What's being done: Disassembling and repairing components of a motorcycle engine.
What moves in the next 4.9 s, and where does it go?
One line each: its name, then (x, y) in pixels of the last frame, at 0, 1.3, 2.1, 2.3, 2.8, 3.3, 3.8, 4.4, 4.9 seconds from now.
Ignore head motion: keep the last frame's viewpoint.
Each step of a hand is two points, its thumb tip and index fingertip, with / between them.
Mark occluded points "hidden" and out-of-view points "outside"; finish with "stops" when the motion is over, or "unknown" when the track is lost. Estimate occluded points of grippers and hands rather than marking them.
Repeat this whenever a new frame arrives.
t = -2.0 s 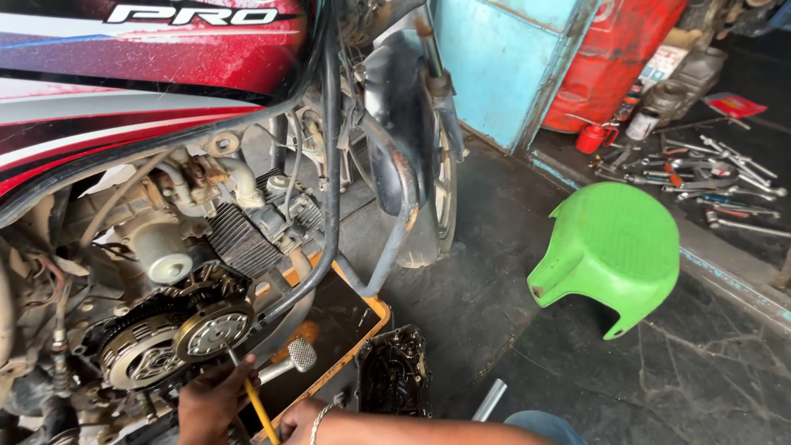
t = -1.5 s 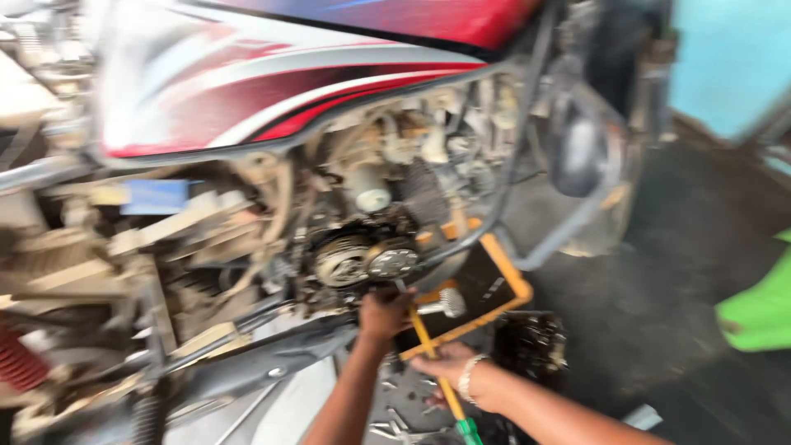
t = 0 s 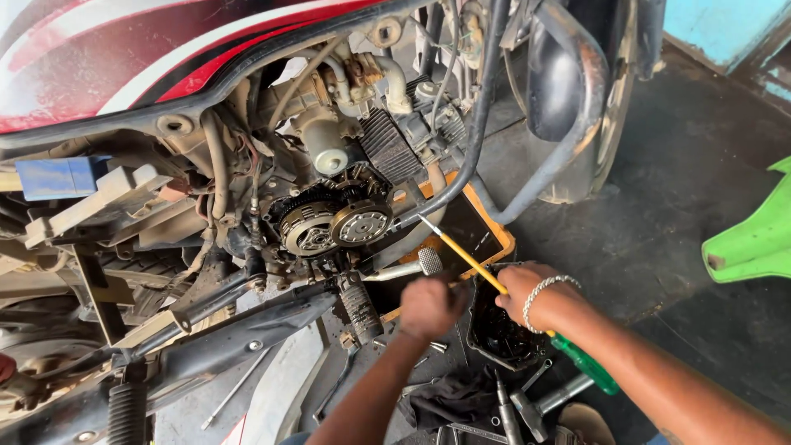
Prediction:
yellow screwdriver shaft: (482, 271) (500, 285) (447, 245) (443, 252) (469, 261) (466, 202) (459, 212) (416, 162) (481, 255)
green screwdriver handle: (586, 365) (394, 308) (380, 299) (382, 297) (385, 284) (382, 277) (382, 276) (386, 272) (388, 274)
round metal rotor cover plate: (363, 226) (363, 226) (363, 226) (363, 226) (363, 226) (363, 226) (363, 226) (369, 231) (384, 253)
left hand: (467, 289)/(456, 279) (410, 324)/(392, 298) (354, 236)/(373, 245) (349, 233)/(375, 245) (336, 224)/(373, 230) (341, 220)/(375, 231) (341, 221)/(383, 233) (364, 226)/(379, 226) (376, 235)/(382, 234)
right hand: (498, 301)/(512, 297) (465, 307)/(427, 258) (454, 260)/(444, 237) (449, 261)/(443, 243) (442, 253)/(425, 226) (421, 216)/(405, 197) (416, 223)/(408, 204) (396, 194)/(400, 192) (452, 253)/(458, 237)

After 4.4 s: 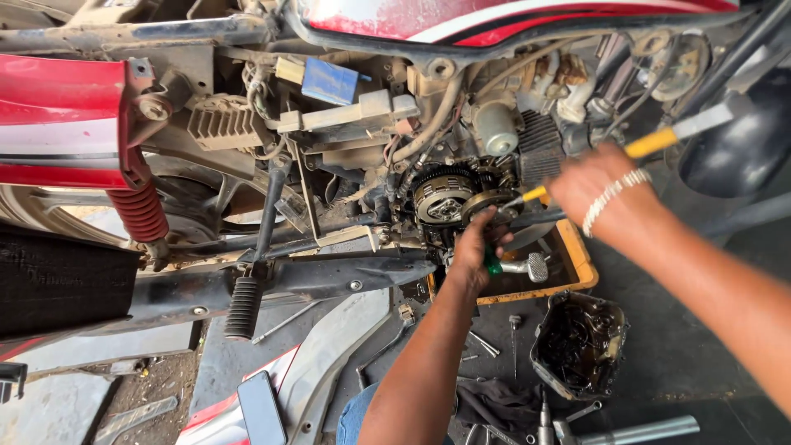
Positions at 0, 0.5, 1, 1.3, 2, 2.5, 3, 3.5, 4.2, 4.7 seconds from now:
yellow screwdriver shaft: (606, 162) (622, 276) (540, 242) (551, 236) (586, 228) (590, 230) (595, 235) (649, 362) (699, 347) (684, 347)
green screwdriver handle: (492, 262) (495, 265) (488, 268) (479, 274) (480, 248) (482, 249) (484, 250) (553, 318) (548, 334) (550, 327)
round metal rotor cover plate: (497, 216) (505, 241) (508, 243) (515, 248) (562, 227) (565, 227) (573, 230) (612, 353) (617, 369) (617, 369)
left hand: (490, 209)/(497, 215) (499, 223)/(500, 224) (500, 229)/(500, 230) (503, 236)/(494, 235) (496, 255)/(484, 251) (495, 256)/(484, 254) (492, 256)/(483, 257) (564, 338)/(543, 333) (547, 350)/(532, 332) (554, 338)/(530, 320)
right hand: (568, 187)/(567, 187) (591, 265)/(600, 252) (518, 237)/(514, 216) (526, 226)/(526, 214) (575, 228)/(580, 224) (576, 231)/(584, 234) (581, 233)/(590, 234) (618, 349)/(625, 343) (639, 342)/(649, 343) (623, 336)/(641, 342)

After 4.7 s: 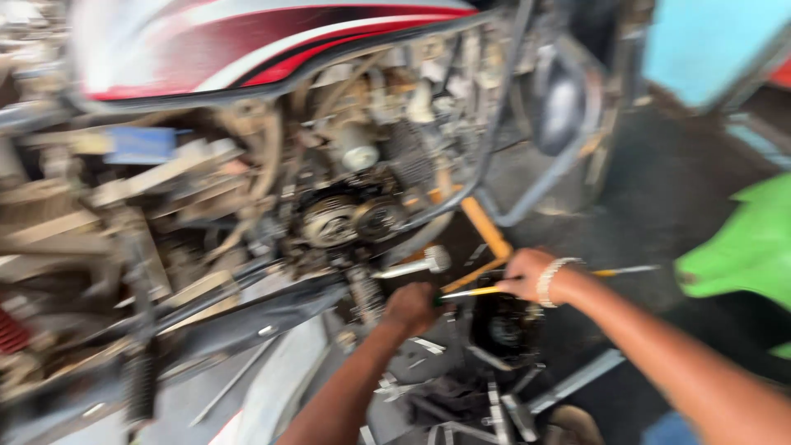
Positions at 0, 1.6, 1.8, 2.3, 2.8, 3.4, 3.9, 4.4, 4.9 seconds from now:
yellow screwdriver shaft: (550, 282) (504, 298) (497, 312) (513, 337) (582, 339) stops
green screwdriver handle: (436, 299) hidden hidden (472, 415) (619, 299) stops
steel chisel: hidden hidden hidden hidden hidden hidden (453, 415) (436, 417) hidden
left hand: (453, 308)/(434, 299) (421, 405)/(416, 334) (431, 424)/(428, 364) (423, 421)/(413, 334) (419, 387)/(426, 314) (398, 386)/(387, 358) (418, 404)/(416, 335) (450, 391)/(444, 344) (435, 371)/(433, 361)
right hand: (498, 288)/(515, 289) (486, 387)/(485, 374) (476, 404)/(479, 392) (489, 396)/(484, 382) outside (439, 405)/(450, 387) (465, 329)/(467, 326) outside/(474, 438) (456, 421)/(456, 408)

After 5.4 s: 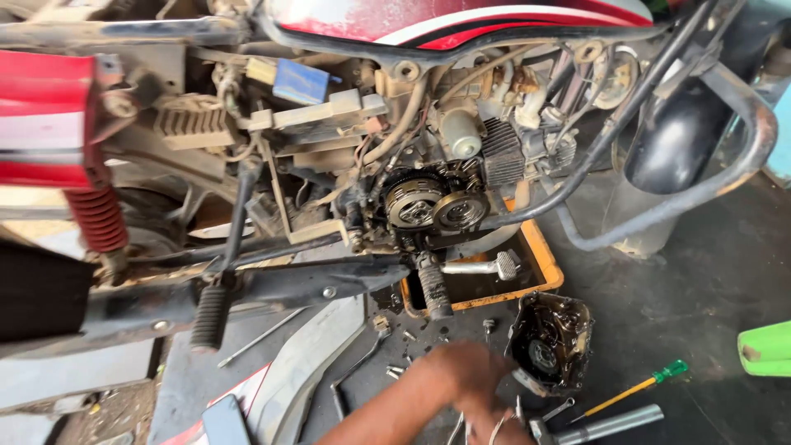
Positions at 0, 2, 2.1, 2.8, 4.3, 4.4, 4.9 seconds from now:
steel hammer: (599, 429) hidden hidden outside (578, 360) (569, 344) (580, 337)
steel chisel: hidden (504, 276) (534, 350) outside (550, 236) stops
left hand: (504, 424)/(514, 369) (587, 333)/(565, 317) (596, 357)/(565, 330) (636, 398)/(625, 346) (490, 238)/(490, 245) stops

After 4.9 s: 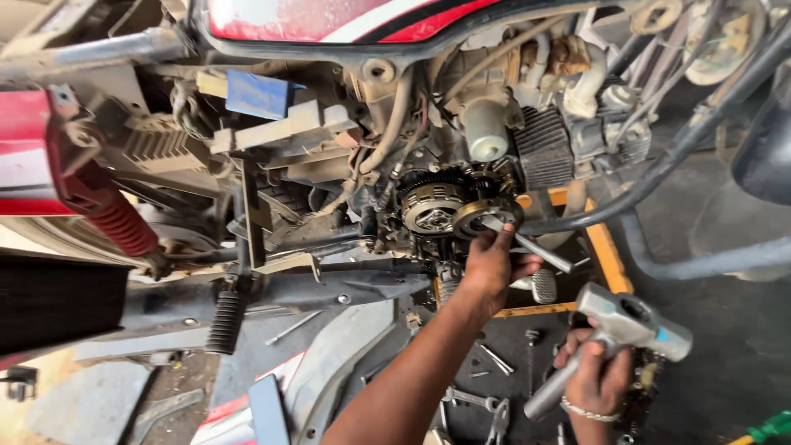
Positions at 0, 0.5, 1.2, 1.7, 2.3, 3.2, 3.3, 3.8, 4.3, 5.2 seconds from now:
steel hammer: (596, 349) (591, 334) (643, 367) (598, 341) (614, 332) (642, 340) (667, 381) (654, 331) (670, 371) (668, 343)
steel chisel: (529, 244) (522, 242) (531, 239) (529, 243) (523, 241) (521, 238) (523, 240) (519, 235) (524, 235) (517, 232)
left hand: (506, 223)/(512, 230) (501, 223)/(509, 230) (507, 219)/(515, 225) (504, 223)/(513, 223) (499, 220)/(508, 224) (496, 219)/(508, 222) (497, 218)/(509, 224) (494, 217)/(506, 220) (495, 216)/(508, 221) (488, 214)/(508, 219)
right hand: (586, 337)/(590, 319) (574, 323)/(587, 311) (652, 337)/(650, 323) (602, 324)/(598, 306) (619, 324)/(616, 311) (627, 337)/(622, 335) (701, 364)/(688, 354) (668, 320)/(637, 314) (596, 300)/(593, 306) (597, 299)/(601, 300)

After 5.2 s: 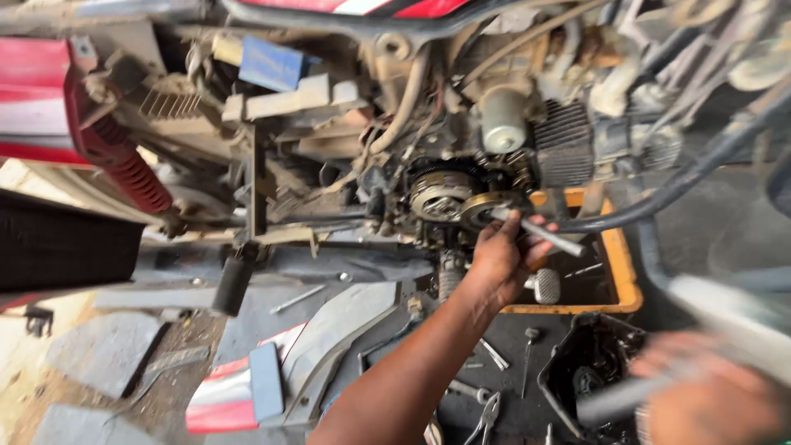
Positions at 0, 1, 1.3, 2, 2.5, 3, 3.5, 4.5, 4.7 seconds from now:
steel hammer: (692, 365) (664, 347) (684, 378) (625, 299) (626, 308) (658, 344) (631, 304) (598, 361) (620, 353)
steel chisel: (538, 231) (551, 239) (551, 236) (544, 244) (539, 246) (546, 237) (550, 279) (560, 252) (562, 250)
left hand: (509, 210)/(529, 216) (522, 216)/(544, 222) (519, 215)/(548, 222) (516, 212)/(539, 218) (508, 212)/(532, 215) (512, 214)/(534, 216) (534, 238)/(548, 241) (536, 221)/(542, 223) (534, 220)/(542, 222)
right hand: (618, 310)/(622, 311) (670, 326)/(656, 331) (692, 369)/(651, 346) (595, 295)/(623, 302) (597, 304)/(623, 295) (613, 328)/(633, 308) (603, 303)/(622, 300) (649, 345)/(599, 343) (653, 331)/(623, 338)

